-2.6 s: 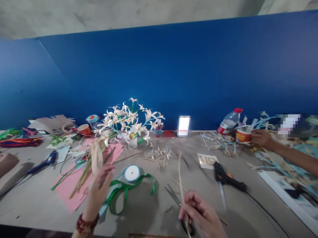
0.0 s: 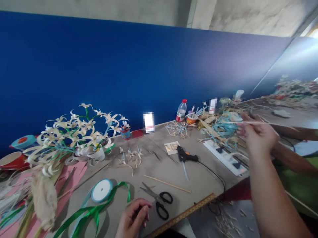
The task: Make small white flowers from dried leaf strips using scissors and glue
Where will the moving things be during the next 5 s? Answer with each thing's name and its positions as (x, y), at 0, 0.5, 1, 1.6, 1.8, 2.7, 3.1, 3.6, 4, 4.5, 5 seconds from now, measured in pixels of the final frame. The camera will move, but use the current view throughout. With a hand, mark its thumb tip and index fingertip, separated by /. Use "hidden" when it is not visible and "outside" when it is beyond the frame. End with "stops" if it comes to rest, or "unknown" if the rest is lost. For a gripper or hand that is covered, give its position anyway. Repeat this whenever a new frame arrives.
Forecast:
pale dried leaf strip: hidden hidden (227, 121) (148, 186) (146, 188) (145, 190) (142, 203) (140, 200) (142, 199) (145, 186) (149, 187)
left hand: (147, 205)/(151, 207) (144, 203)/(147, 207) (142, 207)/(146, 209) (140, 207)/(142, 203) (139, 204)/(141, 201) (138, 199)/(140, 205) (142, 197)/(141, 203) (139, 197)/(141, 206) (138, 194)/(140, 204) (140, 194)/(141, 204) (144, 202)/(144, 205)

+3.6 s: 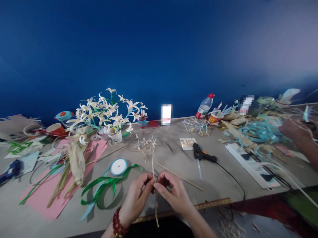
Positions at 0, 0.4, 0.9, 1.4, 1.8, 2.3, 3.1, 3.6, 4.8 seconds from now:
pale dried leaf strip: (155, 182) (156, 182) (160, 171) (164, 174) (165, 174) (164, 168) (173, 171) stops
thin wooden skewer: (180, 177) (180, 177) (180, 177) (180, 177) (180, 177) (180, 177) (159, 180) stops
left hand: (154, 179)/(155, 187) (154, 177)/(155, 186) (156, 177)/(155, 186) (159, 185)/(157, 188) (158, 185)/(155, 191) (151, 183)/(151, 189) (159, 183)/(159, 189) (157, 183)/(158, 186) (155, 181)/(156, 185)
right hand: (156, 182)/(158, 187) (156, 175)/(159, 182) (158, 173)/(160, 180) (165, 172)/(165, 178) (163, 174)/(163, 179) (172, 171)/(170, 173) (161, 181)/(161, 191) (159, 182)/(161, 191) (157, 180)/(157, 193)

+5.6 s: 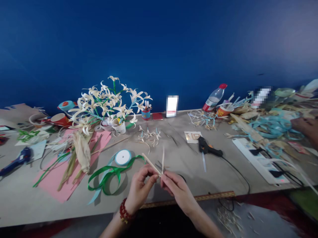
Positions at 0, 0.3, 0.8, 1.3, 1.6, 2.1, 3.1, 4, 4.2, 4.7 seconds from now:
pale dried leaf strip: (163, 164) (166, 172) (177, 171) (174, 166) (169, 171) (169, 181) (164, 153) (161, 157) (158, 157) (173, 157)
thin wooden skewer: (161, 175) (165, 177) (177, 171) (159, 176) (161, 182) (168, 190) (222, 165) (170, 174) (171, 174) (183, 167)
left hand: (157, 175)/(157, 178) (154, 175)/(154, 177) (154, 174)/(153, 176) (157, 177)/(158, 180) (156, 181)/(157, 183) (153, 179)/(153, 181) (147, 169)/(147, 171) (159, 172)/(159, 175) (158, 171)/(158, 177) (167, 181)/(166, 182)
right hand: (161, 175)/(163, 187) (165, 176)/(168, 189) (177, 172)/(174, 184) (160, 176)/(159, 185) (161, 180)/(162, 196) (168, 186)/(168, 205) (222, 165)/(214, 173) (160, 179)/(163, 183) (161, 180)/(164, 184) (173, 168)/(174, 173)

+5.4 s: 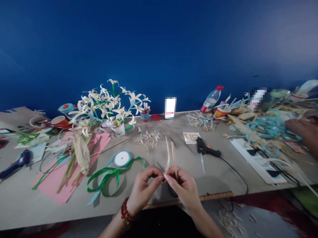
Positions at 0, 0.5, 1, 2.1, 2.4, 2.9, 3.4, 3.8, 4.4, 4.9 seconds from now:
pale dried leaf strip: (168, 160) (166, 160) (166, 157) (155, 158) (162, 158) (163, 162) (171, 161) (171, 159) (173, 160) (174, 164)
thin wooden skewer: (176, 171) (175, 171) (172, 171) (169, 173) (172, 172) (169, 172) (175, 169) (174, 169) (175, 169) (178, 169)
left hand: (163, 176)/(163, 180) (162, 176)/(161, 178) (158, 174)/(159, 179) (162, 177)/(162, 176) (160, 173)/(161, 177) (159, 172)/(160, 181) (161, 177)/(161, 181) (161, 177)/(160, 180) (160, 183)/(159, 186) (161, 189)/(160, 191)

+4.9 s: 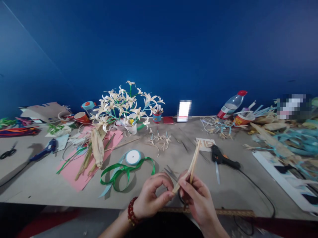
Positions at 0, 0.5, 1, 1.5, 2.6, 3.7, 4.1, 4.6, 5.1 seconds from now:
pale dried leaf strip: (189, 170) (191, 171) (184, 163) (178, 166) (183, 170) (183, 175) (173, 175) (172, 182) (177, 194)
thin wooden skewer: (192, 175) (196, 175) (176, 185) (174, 186) (173, 187) (181, 182) (168, 186) (171, 191) (180, 196)
left hand: (174, 193)/(172, 195) (173, 188)/(170, 191) (171, 184)/(169, 187) (171, 185)/(171, 188) (170, 186)/(169, 188) (165, 183)/(163, 186) (167, 186)/(167, 187) (167, 191)/(166, 191) (162, 185)/(160, 187)
right hand: (181, 179)/(181, 185) (185, 173)/(183, 183) (181, 185)/(176, 190) (173, 185)/(170, 194) (173, 188)/(174, 202) (181, 183)/(179, 198) (167, 187)/(162, 190) (171, 190)/(176, 211) (181, 195)/(188, 219)

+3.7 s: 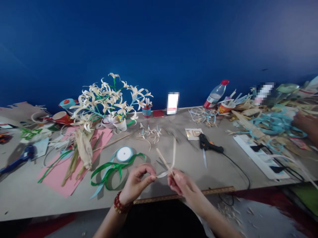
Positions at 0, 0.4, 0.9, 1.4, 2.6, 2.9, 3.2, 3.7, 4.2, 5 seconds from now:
pale dried leaf strip: (173, 165) (163, 167) (163, 173) (168, 184) (157, 164) (159, 162) (169, 157) (150, 160) (144, 157) (146, 153)
thin wooden skewer: (171, 172) (159, 178) (161, 183) (170, 186) (189, 163) (191, 156) stops
left hand: (156, 175)/(155, 178) (158, 178)/(158, 178) (158, 183)/(157, 183) (153, 178)/(152, 180) (151, 170)/(150, 172) (153, 173)/(153, 174) (158, 176)/(160, 174) (154, 169)/(152, 170) (150, 160)/(148, 163) (154, 157)/(153, 160)
right hand: (171, 173)/(170, 187) (158, 179)/(154, 182) (161, 181)/(168, 200) (171, 185)/(179, 205) (191, 165)/(187, 161) (182, 163)/(180, 158) (163, 174)/(162, 179) (174, 179)/(173, 176) (181, 176)/(180, 175) (165, 185)/(167, 187)

